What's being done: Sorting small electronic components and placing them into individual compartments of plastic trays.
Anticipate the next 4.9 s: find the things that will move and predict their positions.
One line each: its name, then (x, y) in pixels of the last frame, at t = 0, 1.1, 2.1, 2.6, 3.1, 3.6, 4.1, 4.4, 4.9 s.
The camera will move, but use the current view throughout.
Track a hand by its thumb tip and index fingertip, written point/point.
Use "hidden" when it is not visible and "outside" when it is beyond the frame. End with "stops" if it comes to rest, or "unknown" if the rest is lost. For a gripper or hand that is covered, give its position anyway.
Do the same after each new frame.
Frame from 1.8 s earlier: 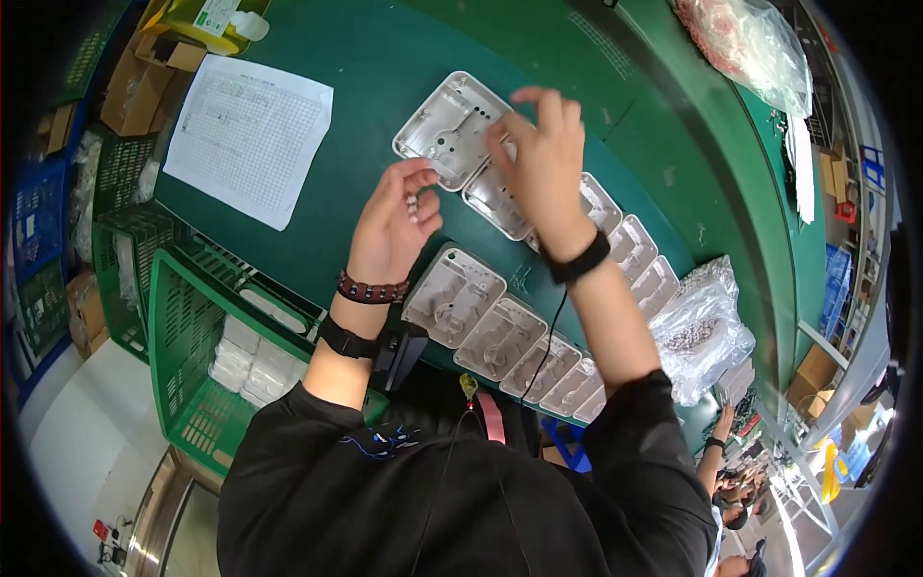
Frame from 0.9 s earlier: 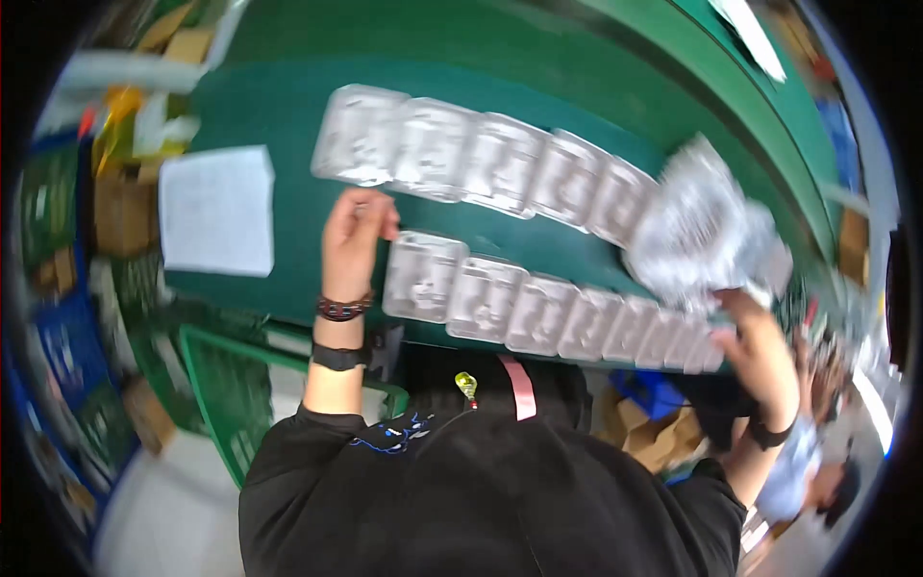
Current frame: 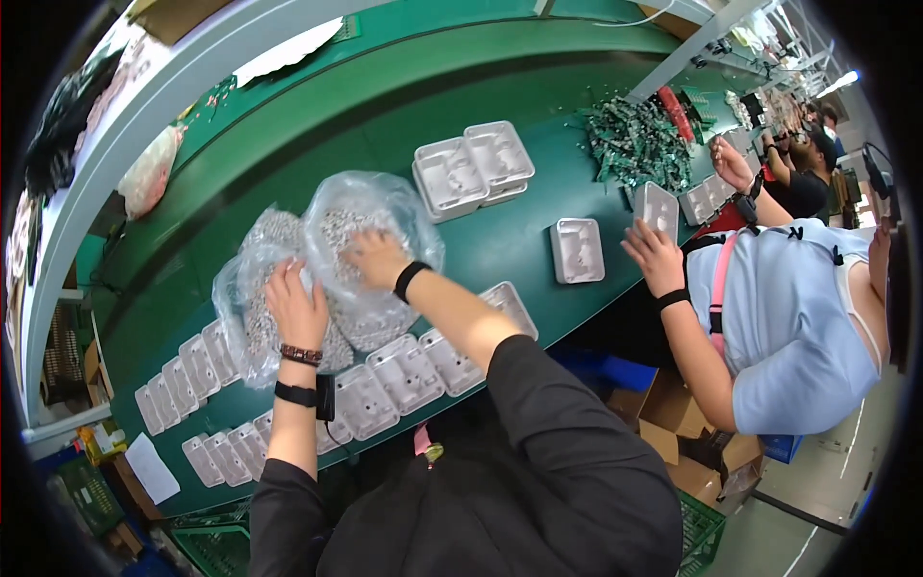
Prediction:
left hand: (308, 277)/(292, 256) (361, 280)/(385, 269) (487, 360)/(488, 372) (494, 380)/(489, 368) (489, 354)/(487, 344) (471, 337)/(465, 338) (459, 327)/(458, 323) (497, 360)/(491, 339) (492, 357)/(489, 339)
right hand: (359, 278)/(342, 253) (386, 251)/(376, 265) (505, 335)/(458, 313) (512, 346)/(515, 344) (486, 303)/(483, 300) (484, 332)/(481, 323) (462, 312)/(462, 307) (492, 298)/(484, 298) (490, 302)/(485, 304)

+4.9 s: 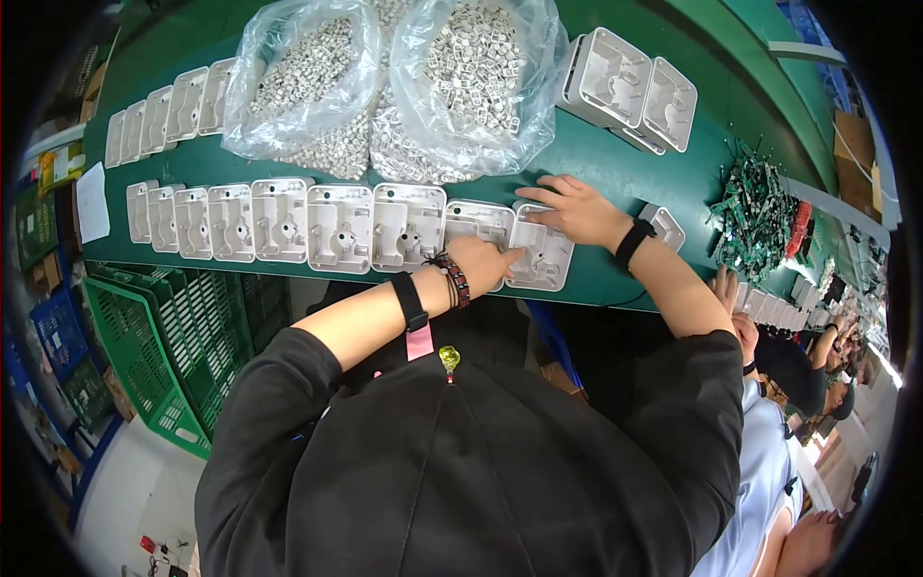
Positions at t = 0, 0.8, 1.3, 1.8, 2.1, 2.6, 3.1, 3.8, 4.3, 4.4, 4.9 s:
handful of small white components: hidden (405, 250) hidden hidden hidden hidden hidden hidden (362, 256) (364, 259) (369, 275)
left hand: (506, 273)/(516, 252) (404, 197)/(441, 208) (415, 231)/(423, 250) (445, 273)/(450, 249) (440, 272)/(450, 249) (439, 271)/(450, 247) (437, 270)/(448, 247) (425, 245)/(428, 230) (369, 213)/(398, 240) (349, 195)/(400, 232) (374, 231)/(393, 271)
right hand: (547, 222)/(541, 219) (414, 247)/(418, 236) (421, 245)/(424, 235) (485, 227)/(489, 218) (490, 220)/(484, 214) (476, 218)/(470, 213) (473, 217)/(466, 211) (483, 219)/(477, 215) (411, 243)/(409, 226) (367, 265)/(365, 245) (378, 282)/(382, 259)

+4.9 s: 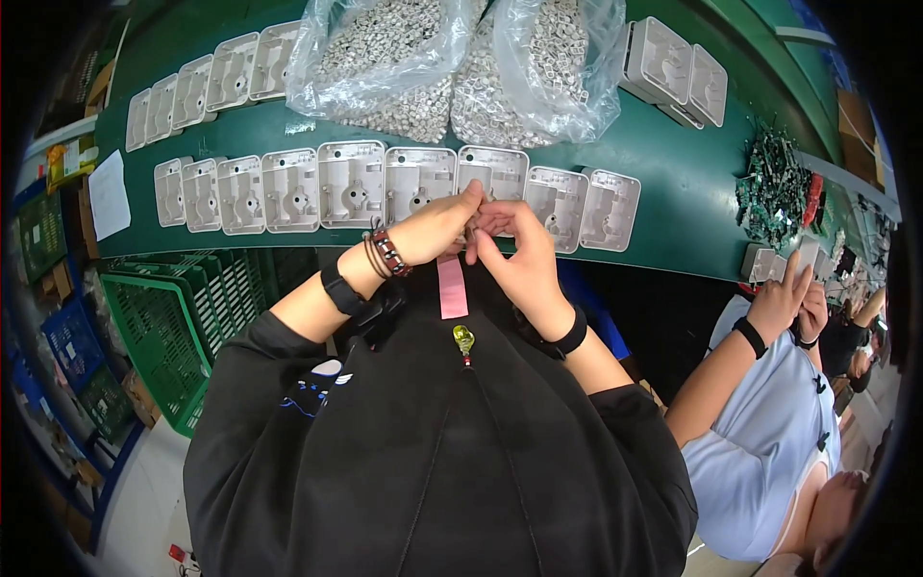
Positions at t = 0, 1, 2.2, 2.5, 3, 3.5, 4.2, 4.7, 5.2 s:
handful of small white components: (470, 231) hidden (371, 211) (343, 216) hidden hidden hidden (349, 203) hidden
left hand: (482, 183)/(488, 228) (450, 205)/(446, 194) (374, 162)/(411, 174) (333, 162)/(382, 191) (331, 199)/(347, 223) (392, 216)/(393, 226) (401, 202)/(385, 198) (352, 160)/(377, 179) (334, 195)/(349, 217)
right hand: (477, 239)/(485, 213) (482, 186)/(482, 179) (447, 182)/(437, 170) (345, 222)/(346, 207) (339, 228)/(345, 216) (398, 224)/(399, 216) (418, 162)/(418, 160) (392, 193)/(387, 180) (339, 226)/(341, 205)

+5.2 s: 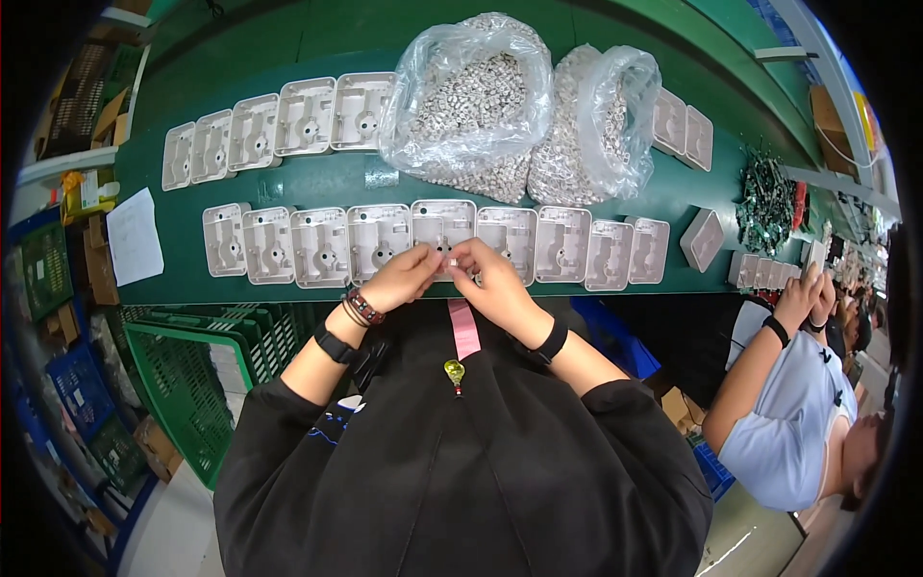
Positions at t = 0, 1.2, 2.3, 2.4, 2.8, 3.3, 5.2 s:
left hand: (435, 250)/(443, 271) (421, 247)/(405, 240) (363, 252)/(375, 264) (337, 252)/(347, 263) (334, 261)/(339, 279) (365, 250)/(349, 249) (308, 238)/(306, 239)
right hand: (447, 280)/(448, 261) (448, 207)/(439, 204) (367, 275)/(375, 263) (345, 277)/(353, 266) (340, 270)/(345, 264) (389, 219)/(383, 214) (324, 220)/(318, 218)

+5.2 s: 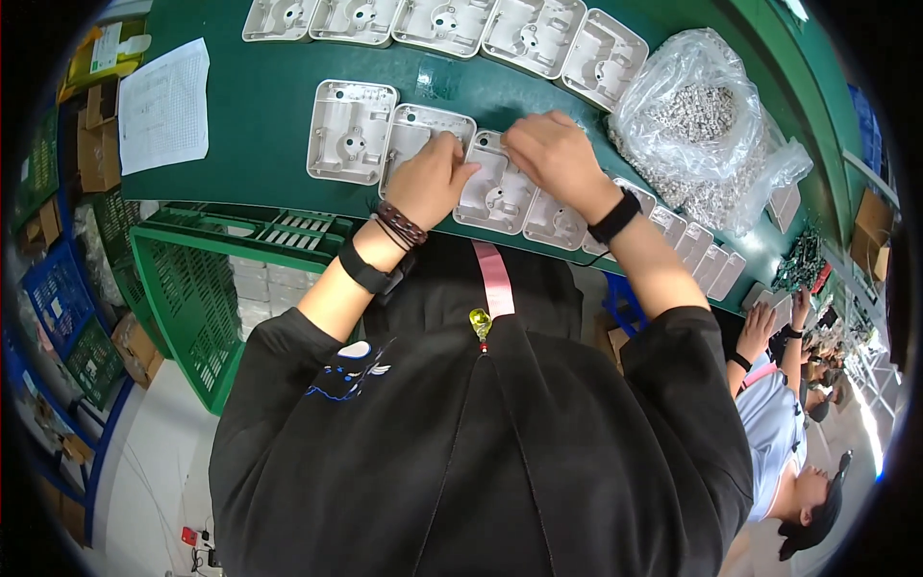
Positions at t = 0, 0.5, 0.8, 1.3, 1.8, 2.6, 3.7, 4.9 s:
left hand: (477, 163)/(464, 160) (474, 166)/(455, 153) (415, 106)/(466, 130) (421, 100)/(480, 123) (422, 148)/(426, 174) (398, 159)/(383, 146) (358, 141)/(360, 131) (290, 116)/(277, 91)
right hand: (516, 153)/(512, 148) (510, 146)/(499, 140) (445, 179)/(449, 163) (448, 181)/(458, 167) (434, 165)/(440, 150) (436, 125)/(427, 120) (357, 139)/(364, 130) (672, 218)/(657, 199)

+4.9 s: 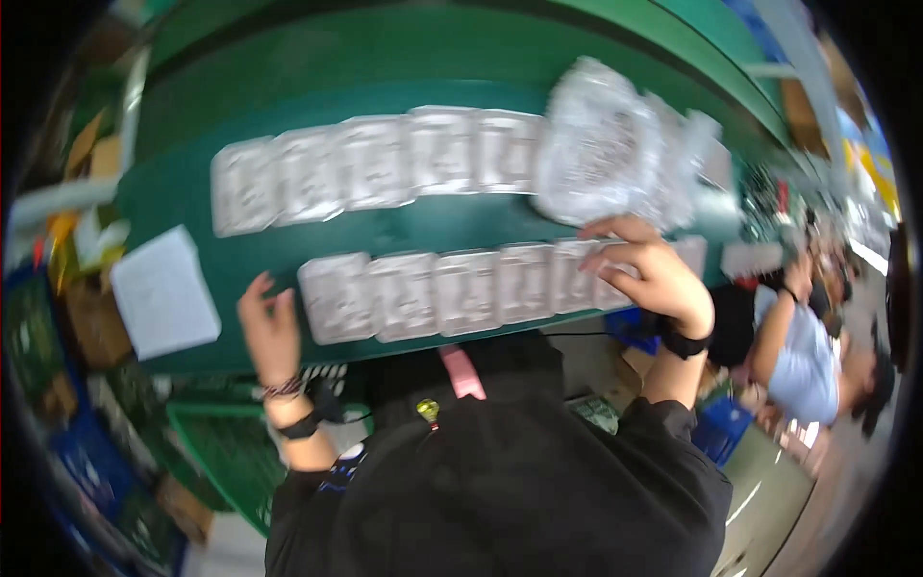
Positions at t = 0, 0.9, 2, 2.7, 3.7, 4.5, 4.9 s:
white plastic tray: (339, 299) (339, 299) (339, 299) (339, 299) (292, 295) (489, 295) (489, 295)
white plastic tray: (404, 297) (404, 297) (404, 297) (404, 297) (450, 301) (547, 290) (547, 290)
white plastic tray: (467, 293) (467, 293) (467, 293) (467, 293) (479, 297) (590, 286) (590, 286)
white plastic tray: (524, 283) (524, 283) (524, 283) (524, 283) (500, 284) (626, 277) (626, 277)
white plastic tray: (575, 276) (575, 276) (575, 276) (575, 276) (546, 275) (656, 270) (656, 270)
white plastic tray: (616, 277) (616, 277) (616, 277) (616, 277) (597, 273) (684, 266) (684, 266)
white plastic tray: (650, 271) (650, 271) (650, 271) (650, 271) (638, 267) (704, 256) (704, 256)
white plastic tray: (674, 274) (674, 274) (674, 274) (674, 274) (672, 270) (721, 249) (721, 249)
white plastic tray: (689, 258) (689, 258) (689, 258) (689, 258) (699, 262) (730, 230) (755, 260)
left hand: (284, 294)/(265, 275) (620, 305)/(623, 293) (643, 262)/(657, 268) (360, 259)/(353, 253) (265, 295)/(261, 317) (390, 302)/(375, 319) (444, 267)/(459, 289)
right hand: (603, 278)/(585, 270) (648, 171)/(651, 169) (645, 290)/(649, 283) (674, 266)/(685, 255) (643, 269)/(679, 251) (705, 233)/(721, 216) (539, 331)/(533, 308)

